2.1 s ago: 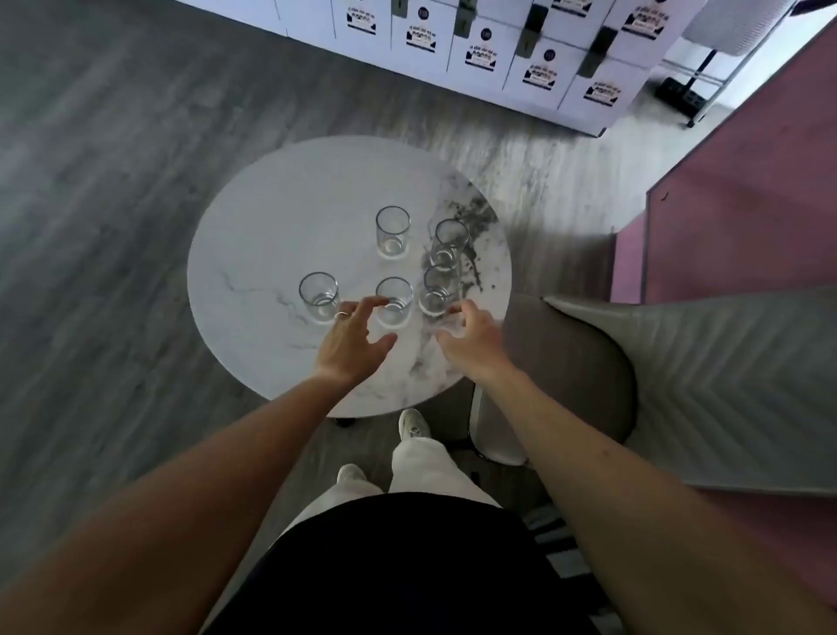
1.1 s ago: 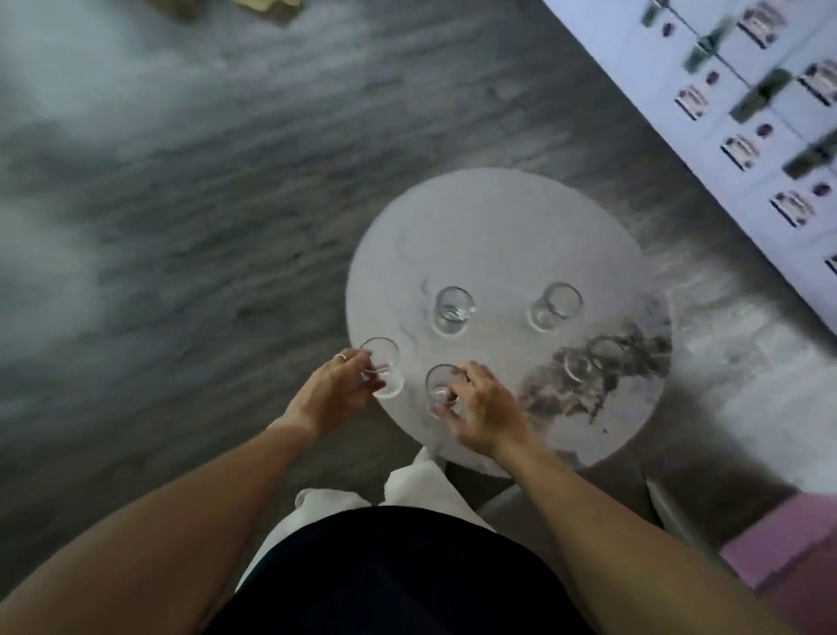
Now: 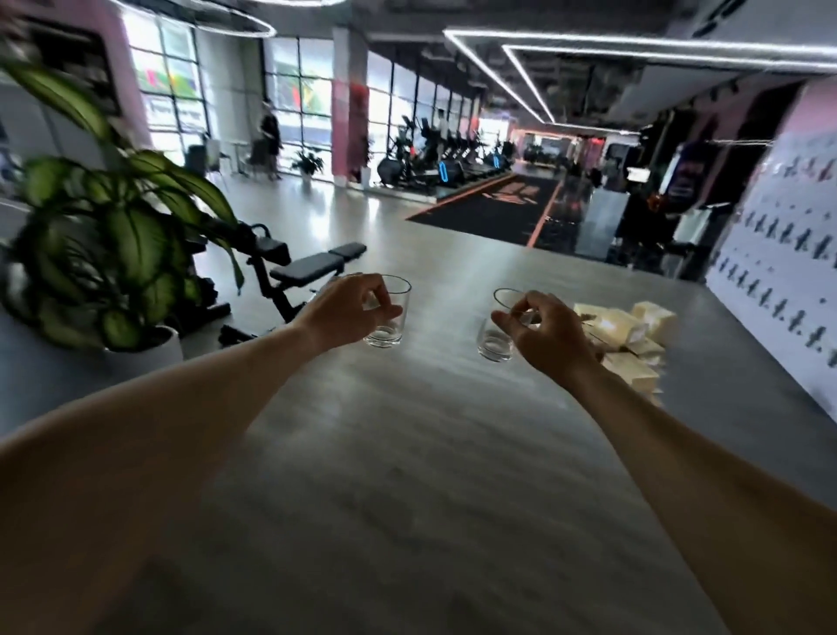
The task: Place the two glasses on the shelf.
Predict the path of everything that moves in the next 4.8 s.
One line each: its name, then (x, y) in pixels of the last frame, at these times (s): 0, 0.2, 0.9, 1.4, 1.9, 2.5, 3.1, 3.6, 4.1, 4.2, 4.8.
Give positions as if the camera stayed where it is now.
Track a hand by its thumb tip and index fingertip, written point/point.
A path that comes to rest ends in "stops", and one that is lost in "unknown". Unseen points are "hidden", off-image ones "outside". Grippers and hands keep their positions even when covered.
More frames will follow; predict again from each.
clear drinking glass: (387, 310) (344, 279) (208, 220) (8, 201) outside outside outside hidden hidden hidden hidden
clear drinking glass: (502, 325) (447, 282) (290, 212) (116, 192) outside outside outside hidden hidden hidden hidden
left hand: (400, 310)/(386, 311) (356, 275)/(344, 277) (220, 218)/(208, 218) (23, 196)/(5, 199) outside outside outside unknown
right hand: (494, 316)/(509, 323) (439, 273)/(454, 279) (280, 205)/(295, 209) (100, 185)/(123, 188) outside outside outside unknown

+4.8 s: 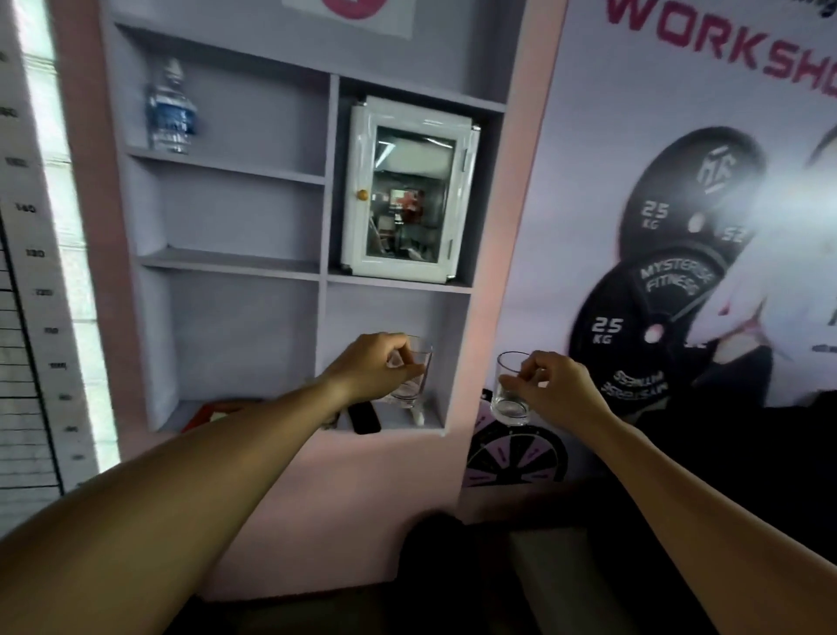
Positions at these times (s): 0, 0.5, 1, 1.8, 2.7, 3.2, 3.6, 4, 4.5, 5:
clear drinking glass: (409, 371) (302, 288) (220, 232) (194, 229) (185, 222) (187, 222) (182, 228) hidden hidden hidden
clear drinking glass: (514, 388) (375, 299) (269, 238) (233, 233) (212, 229) (210, 225) (203, 230) hidden hidden hidden
left hand: (424, 368)/(410, 370) (316, 289)/(307, 291) (233, 238)/(222, 237) (197, 232)/(188, 233) (178, 236)/(177, 227) (180, 243)/(178, 233) (125, 283)/(118, 279) outside outside outside
right hand: (500, 381)/(518, 386) (368, 296)/(381, 298) (264, 238)/(279, 242) (225, 231)/(235, 234) (219, 238)/(215, 231) (209, 244)/(202, 234) (146, 265)/(140, 261) (62, 460)/(57, 463) outside outside

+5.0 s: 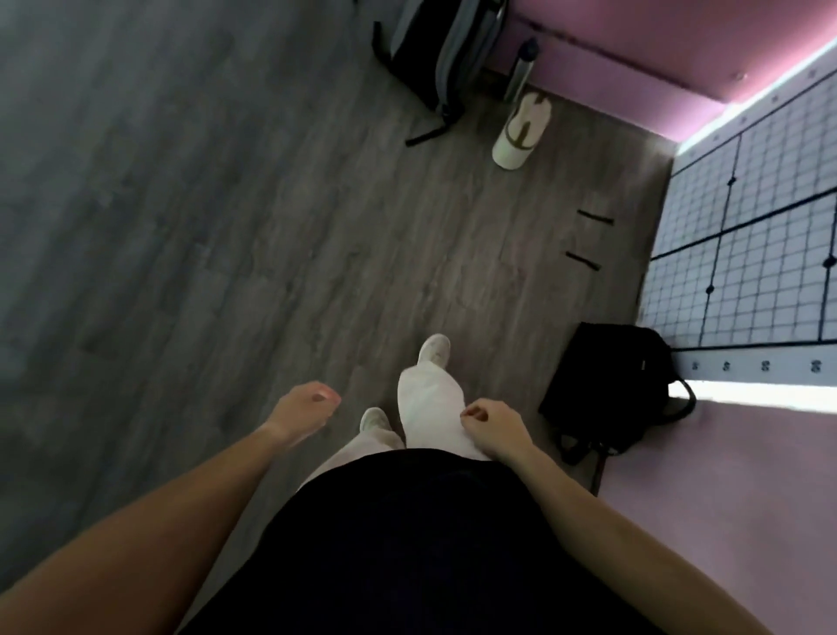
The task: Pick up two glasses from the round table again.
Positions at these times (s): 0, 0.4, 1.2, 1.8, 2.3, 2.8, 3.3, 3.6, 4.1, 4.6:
left hand: (335, 402)/(337, 409) (329, 327)/(329, 335) (214, 99)/(216, 102) outside/(180, 4) outside outside outside outside outside outside
right hand: (464, 418)/(459, 423) (459, 282)/(454, 292) (335, 78)/(337, 95) outside outside outside outside outside outside outside

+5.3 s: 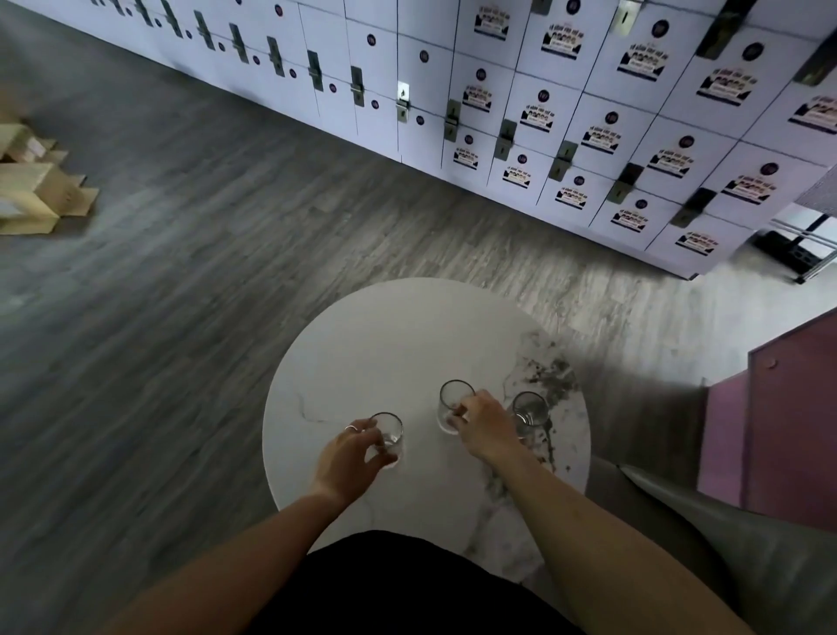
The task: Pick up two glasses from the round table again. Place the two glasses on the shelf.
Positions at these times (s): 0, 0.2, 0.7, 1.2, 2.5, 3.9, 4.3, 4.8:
clear drinking glass: (386, 437) (378, 384) (318, 97) (31, 121) hidden hidden hidden hidden
clear drinking glass: (455, 406) (450, 378) (437, 123) (230, 124) hidden hidden hidden hidden
left hand: (393, 454)/(381, 452) (387, 390)/(373, 389) (332, 92)/(304, 91) (34, 103)/outside unknown
right hand: (448, 417)/(455, 416) (445, 385)/(455, 386) (428, 114)/(440, 125) (183, 106)/(211, 112) unknown

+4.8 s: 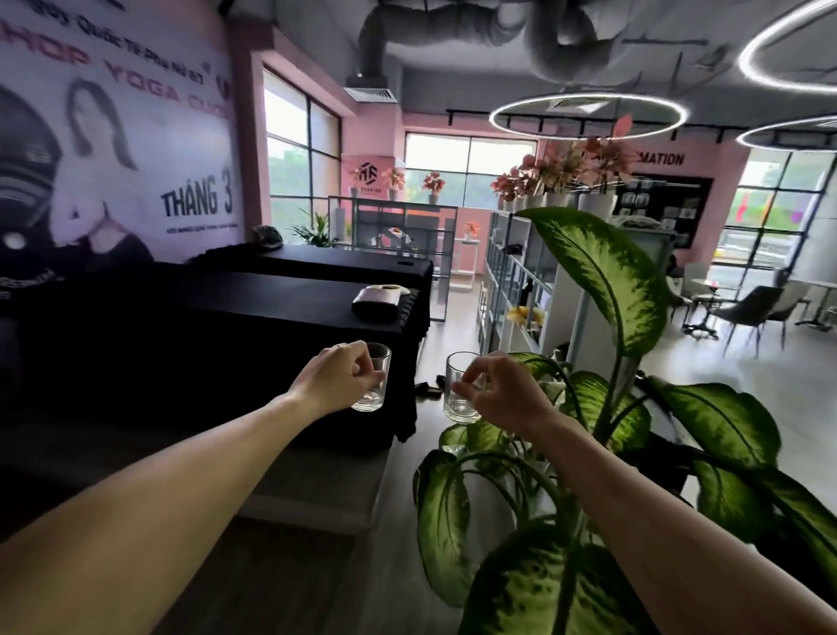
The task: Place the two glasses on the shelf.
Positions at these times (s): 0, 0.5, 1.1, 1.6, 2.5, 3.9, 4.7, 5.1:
clear drinking glass: (371, 377) (356, 330) (320, 288) (257, 277) (43, 278) outside outside outside
clear drinking glass: (463, 386) (423, 333) (369, 288) (305, 277) (103, 270) outside outside outside
left hand: (384, 375)/(369, 376) (365, 329)/(353, 329) (327, 286)/(318, 287) (266, 273)/(259, 275) (59, 271)/(47, 275) outside outside outside
right hand: (452, 389)/(461, 390) (416, 337)/(422, 339) (362, 290)/(369, 289) (301, 275)/(305, 277) (102, 265)/(106, 267) outside outside outside

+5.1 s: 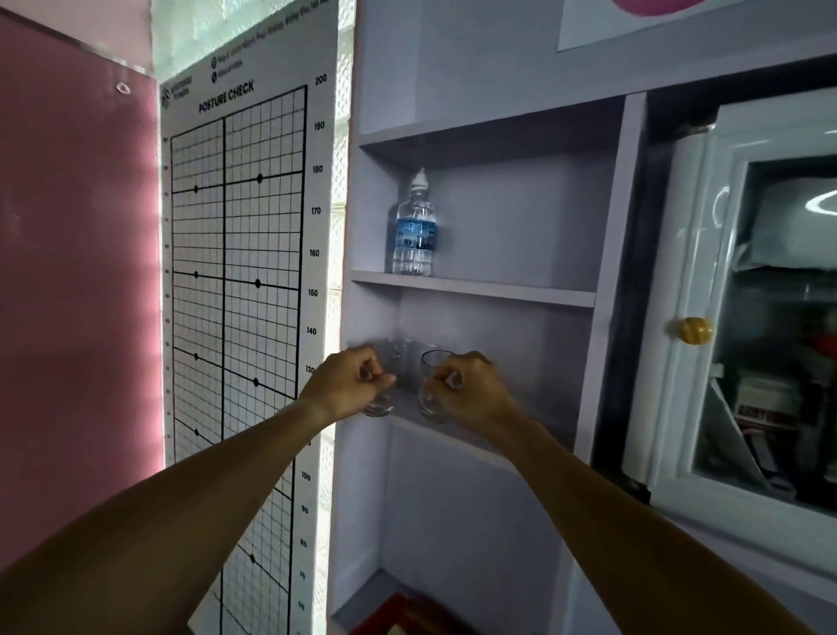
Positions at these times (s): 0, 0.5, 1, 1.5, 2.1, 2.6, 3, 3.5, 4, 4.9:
clear drinking glass: (438, 385) (427, 387) (416, 378) (410, 376) (405, 373) (405, 373) hidden hidden hidden hidden
left hand: (393, 380)/(377, 380) (392, 369)/(380, 372) (393, 366)/(372, 341) (381, 367)/(370, 345) (347, 424)/(342, 405) outside outside unknown
right hand: (430, 381)/(435, 390) (417, 374)/(423, 382) (402, 370)/(427, 350) (399, 373)/(416, 373) (376, 406)/(394, 418) outside outside unknown

